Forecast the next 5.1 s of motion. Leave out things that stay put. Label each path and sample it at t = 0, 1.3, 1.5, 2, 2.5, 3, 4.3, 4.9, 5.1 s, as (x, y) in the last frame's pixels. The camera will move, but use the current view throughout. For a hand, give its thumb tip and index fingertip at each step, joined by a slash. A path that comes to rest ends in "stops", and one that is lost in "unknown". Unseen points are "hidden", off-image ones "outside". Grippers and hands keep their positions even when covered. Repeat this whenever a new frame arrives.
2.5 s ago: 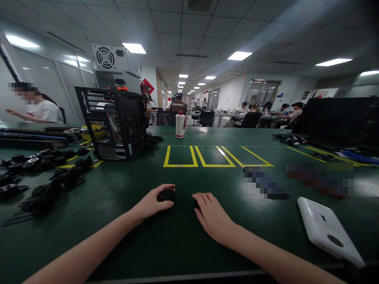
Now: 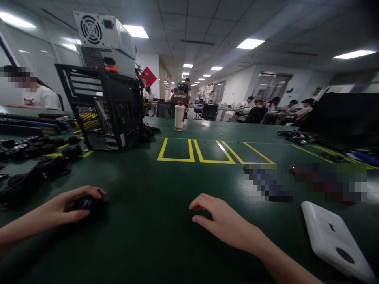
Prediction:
black computer mouse: (88, 205) (178, 168) (178, 169) stops
left hand: (103, 203)/(110, 191) (183, 176)/(183, 161) (184, 178)/(184, 161) (184, 180)/(184, 162) stops
right hand: (196, 219)/(190, 212) (183, 173)/(180, 162) (184, 175)/(181, 164) (184, 172)/(181, 164) (184, 170)/(183, 166) (184, 171)/(183, 166) (183, 170)/(183, 165) (182, 170)/(182, 166) (181, 173)/(184, 166)

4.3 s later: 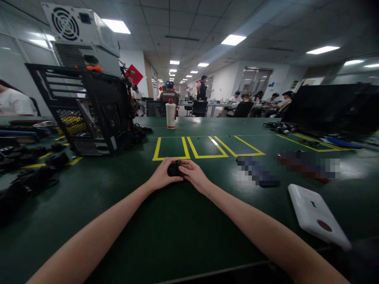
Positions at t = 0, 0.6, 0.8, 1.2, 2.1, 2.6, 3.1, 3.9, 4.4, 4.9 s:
right hand: (180, 167)/(180, 163) (179, 168)/(178, 164) (179, 171)/(180, 164) (180, 170)/(179, 164) (180, 168)/(180, 165) (179, 175)/(180, 166) (179, 173)/(179, 166) (179, 172)/(180, 166) (180, 176)/(180, 167) (179, 176)/(180, 167)

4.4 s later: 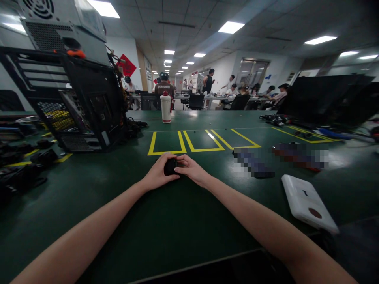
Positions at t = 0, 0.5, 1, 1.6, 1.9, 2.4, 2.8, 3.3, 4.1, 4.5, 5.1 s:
black computer mouse: (171, 166) (170, 167) (164, 170) stops
left hand: (178, 177)/(178, 158) (176, 177)/(177, 158) (170, 180)/(172, 161) stops

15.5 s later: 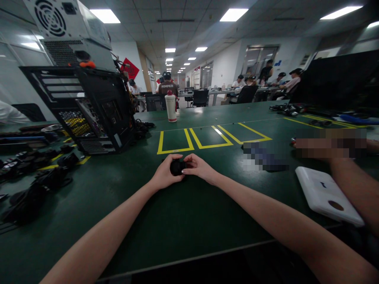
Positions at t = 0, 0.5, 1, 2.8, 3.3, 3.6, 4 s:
black computer mouse: (177, 167) (174, 161) (172, 161) (101, 249) (140, 205) (156, 187) (174, 167)
left hand: (183, 176)/(182, 157) (181, 167)/(179, 154) (178, 164)/(177, 151) (107, 250)/(119, 230) unknown
right hand: (183, 172)/(185, 162) (188, 163)/(187, 157) (186, 167)/(185, 158) (148, 266)/(150, 214) (228, 209)/(220, 199) (226, 205)/(216, 194) (183, 171)/(181, 160)

